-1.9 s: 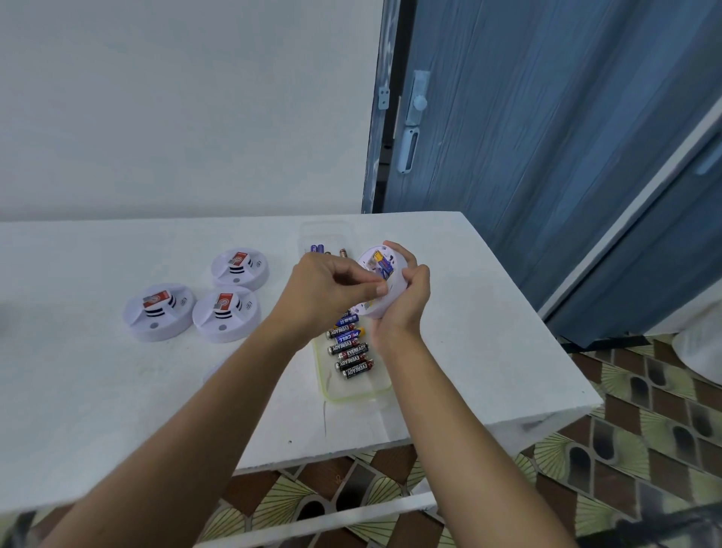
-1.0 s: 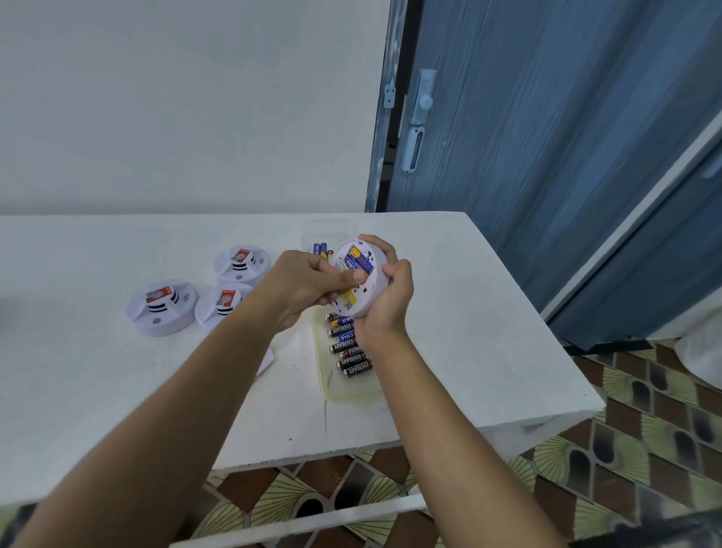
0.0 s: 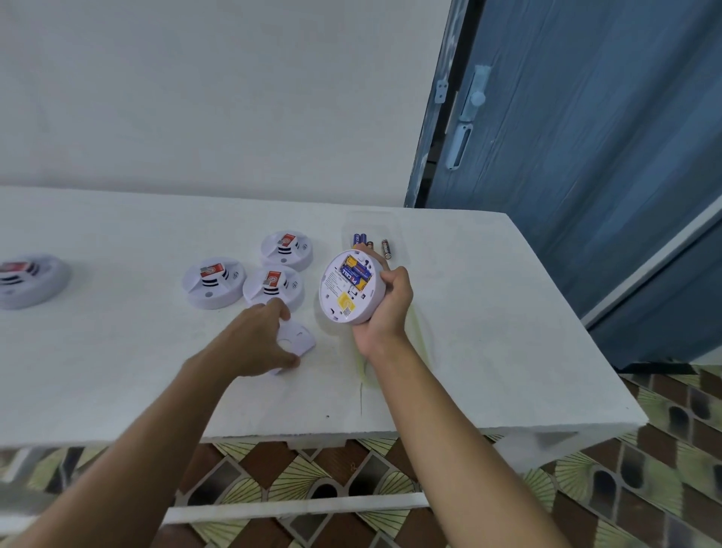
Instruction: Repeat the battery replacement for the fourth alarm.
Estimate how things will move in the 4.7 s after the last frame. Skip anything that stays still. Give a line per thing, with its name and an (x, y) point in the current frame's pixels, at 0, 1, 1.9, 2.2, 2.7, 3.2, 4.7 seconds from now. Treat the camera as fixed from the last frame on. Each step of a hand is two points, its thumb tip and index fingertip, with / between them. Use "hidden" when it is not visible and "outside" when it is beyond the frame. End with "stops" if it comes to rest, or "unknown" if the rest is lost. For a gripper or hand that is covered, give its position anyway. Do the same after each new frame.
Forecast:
round white smoke alarm: (352, 287) (352, 281) (352, 280) (352, 277) (350, 287) (352, 281) (334, 270)
white mounting plate: (288, 341) (336, 275) (333, 270) (333, 268) (336, 281) (342, 270) hidden
left hand: (300, 361)/(286, 319) (355, 285)/(330, 241) (358, 282)/(329, 245) (356, 281)/(332, 242) (353, 301)/(335, 254) (346, 293)/(340, 256) (326, 255)/(318, 241)
right hand: (377, 271)/(353, 249) (377, 263)/(343, 239) (377, 262)/(343, 240) (377, 258)/(343, 239) (373, 263)/(340, 257) (374, 260)/(340, 254) (358, 240)/(346, 246)

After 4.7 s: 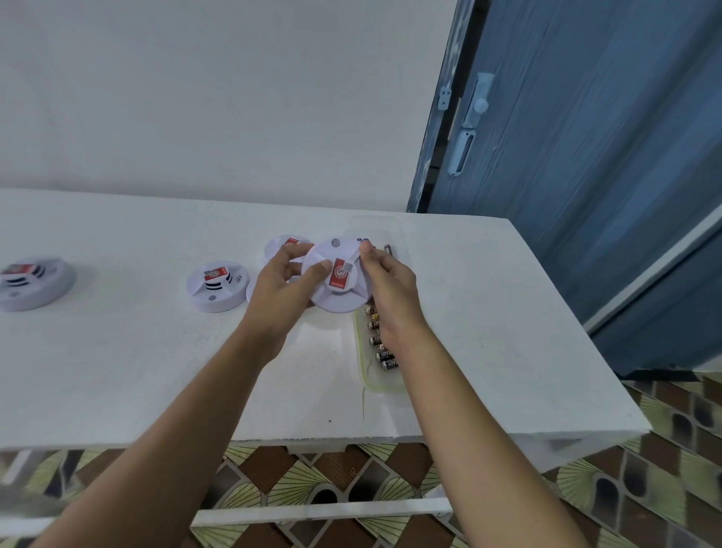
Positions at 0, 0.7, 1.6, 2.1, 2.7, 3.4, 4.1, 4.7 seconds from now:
round white smoke alarm: (337, 275) (361, 264) (362, 271) (362, 274) (344, 249) (346, 271) (342, 268) (333, 267)
left hand: (330, 260)/(322, 245) (362, 287)/(355, 270) (366, 277)/(354, 237) (343, 255)/(347, 242) (320, 236)/(327, 239) (317, 257)/(326, 269) (314, 255)/(323, 264) (303, 254)/(313, 262)
right hand: (362, 245)/(349, 251) (387, 236)/(358, 227) (374, 237)/(357, 239) (381, 244)/(345, 245) (381, 229)/(358, 235) (363, 242)/(350, 243) (364, 248)/(357, 249) (352, 247)/(344, 245)

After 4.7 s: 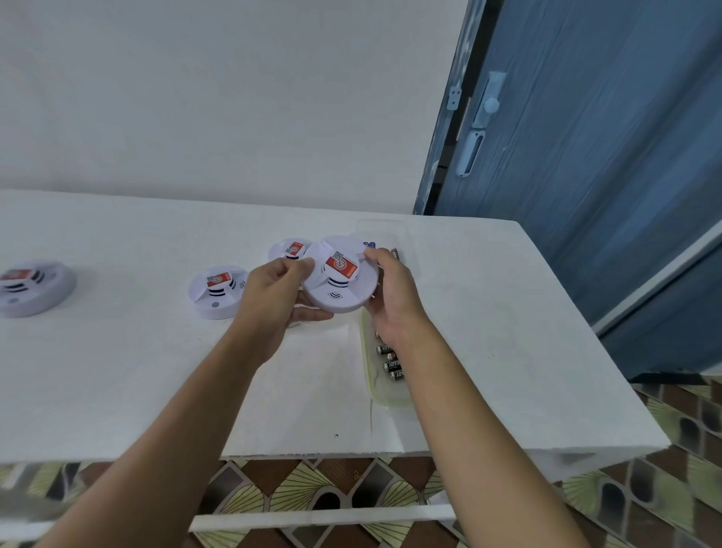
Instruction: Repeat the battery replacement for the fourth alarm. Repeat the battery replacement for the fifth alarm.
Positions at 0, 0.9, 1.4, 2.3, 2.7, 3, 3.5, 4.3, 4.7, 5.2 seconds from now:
round white smoke alarm: (340, 273) (249, 277) (219, 245) (220, 249) (228, 249) stops
round white smoke alarm: (32, 288) (32, 288) (32, 288) (32, 288) (32, 288) (34, 284) (41, 275) (192, 284) (264, 284) (343, 293)
white mounting plate: hidden hidden hidden hidden hidden hidden hidden (166, 280) (247, 276) (334, 289)
left hand: (310, 261)/(319, 270) (253, 304)/(239, 264) (227, 252)/(203, 243) (166, 246)/(177, 240) (64, 281)/(37, 260) (71, 295)/(33, 265) (51, 271)/(18, 251) (163, 248)/(167, 270) (265, 261)/(253, 256) (349, 278)/(329, 262)
right hand: (360, 254)/(351, 252) (257, 252)/(257, 264) (247, 258)/(255, 246) (197, 251)/(197, 232) (120, 309)/(121, 280) (122, 318)/(126, 289) (122, 315)/(129, 282) (207, 240)/(172, 257) (284, 243)/(253, 254) (354, 251)/(326, 264)

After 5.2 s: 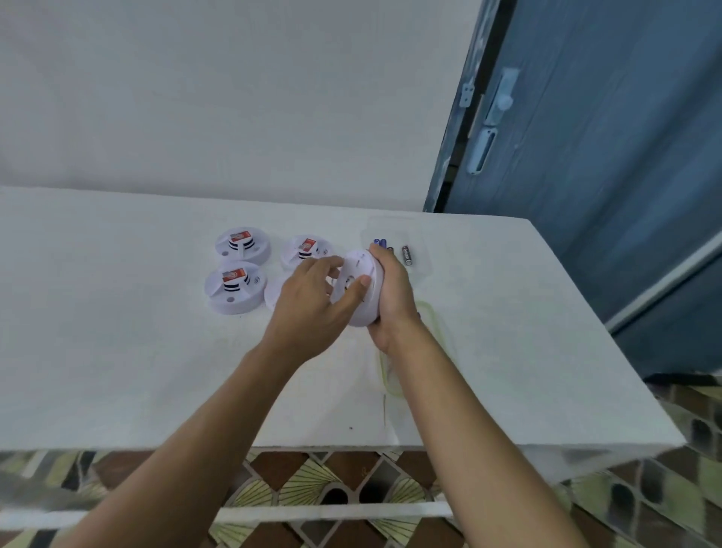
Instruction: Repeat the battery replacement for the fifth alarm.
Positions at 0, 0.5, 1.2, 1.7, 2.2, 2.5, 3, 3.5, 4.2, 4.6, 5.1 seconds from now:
round white smoke alarm: (357, 288) (412, 293) (421, 292) (404, 298) (409, 296) (421, 295) (427, 296) (428, 298) (441, 301) (463, 303) (493, 319)
white mounting plate: (350, 284) (403, 291) (333, 328) (322, 341) (319, 349) stops
blue and yellow battery: hidden hidden (400, 307) (386, 312) (384, 307) (395, 304) (403, 308) (405, 306) (416, 305) (414, 284) (429, 373)
blue and yellow battery: hidden hidden (408, 299) (392, 305) (394, 303) (404, 300) (412, 304) (413, 302) (426, 307) (443, 315) (472, 327)
left hand: (363, 274)/(343, 258) (400, 270)/(389, 274) (349, 332)/(320, 321) (341, 351)/(317, 316) (386, 300)/(386, 287) (402, 305)/(397, 292) (412, 318)/(402, 295) (421, 318)/(403, 297) (434, 321)/(405, 298) (421, 293)/(415, 276) (435, 381)/(429, 371)
right hand: (367, 247)/(339, 260) (402, 249)/(395, 259) (437, 257)/(411, 261) (420, 266)/(394, 270) (417, 261)/(388, 268) (428, 261)/(406, 263) (432, 260)/(411, 266) (431, 261)/(411, 263) (446, 267)/(423, 269) (473, 271)/(456, 270) (511, 288)/(493, 286)

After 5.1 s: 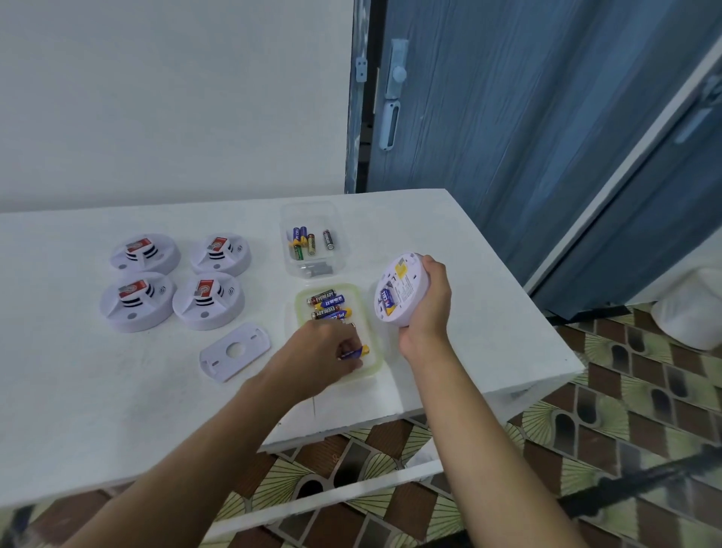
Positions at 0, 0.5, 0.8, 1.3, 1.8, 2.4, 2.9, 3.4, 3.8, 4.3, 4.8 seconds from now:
round white smoke alarm: (400, 289) (389, 286) (383, 283) (367, 285) (368, 289) (380, 286) (382, 280) (382, 268) (386, 251) (386, 243) (380, 246)
blue and yellow battery: (387, 301) (373, 298) (364, 298) (352, 303) (355, 307) (324, 284) (320, 290) stops
blue and yellow battery: (303, 235) (303, 235) (303, 235) (303, 235) (303, 235) (303, 235) (303, 235) (303, 235) (312, 230) (324, 223) (338, 215)
left hand: (360, 360)/(354, 351) (355, 320)/(342, 315) (365, 308)/(354, 280) (361, 311)/(354, 289) (354, 311)/(354, 296) (320, 294)/(321, 277) (312, 291)/(319, 284) (311, 260)/(319, 251) (303, 233)/(316, 224) (300, 236)/(309, 232) (324, 196)/(334, 206)
right hand: (418, 257)/(404, 257) (406, 256)/(386, 254) (398, 252)/(375, 248) (376, 255)/(358, 250) (372, 256)/(360, 260) (390, 254)/(380, 253) (394, 249)/(381, 248) (395, 239)/(384, 242) (400, 224)/(388, 233) (401, 216)/(387, 225) (396, 220)/(381, 227)

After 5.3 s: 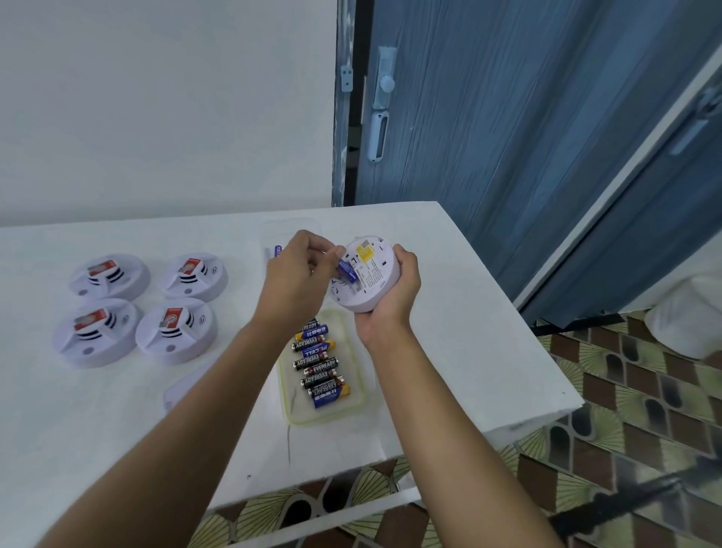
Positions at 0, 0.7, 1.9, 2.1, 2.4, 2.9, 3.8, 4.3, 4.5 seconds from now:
round white smoke alarm: (365, 273) (358, 290) (380, 268) (376, 261) (371, 258) (364, 265) (326, 284) (292, 291) (282, 296)
blue and yellow battery: (346, 270) (343, 299) (370, 274) (365, 267) (361, 264) (353, 271) (312, 289) (278, 296) (270, 303)
blue and yellow battery: (278, 251) (278, 251) hidden hidden hidden (306, 244) (302, 300) (266, 306) (258, 313)
left hand: (339, 245)/(332, 251) (336, 282)/(340, 283) (273, 254)/(277, 259) (277, 251)/(280, 256) (278, 254)/(286, 257) (290, 247)/(291, 240) (309, 318)/(311, 301) (279, 326)/(240, 318) (267, 326)/(219, 330)
right hand: (387, 247)/(362, 246) (376, 265)/(349, 259) (398, 240)/(370, 239) (394, 233)/(370, 230) (391, 229)/(363, 229) (385, 236)/(363, 235) (345, 255)/(319, 256) (308, 260)/(283, 260) (294, 265)/(275, 259)

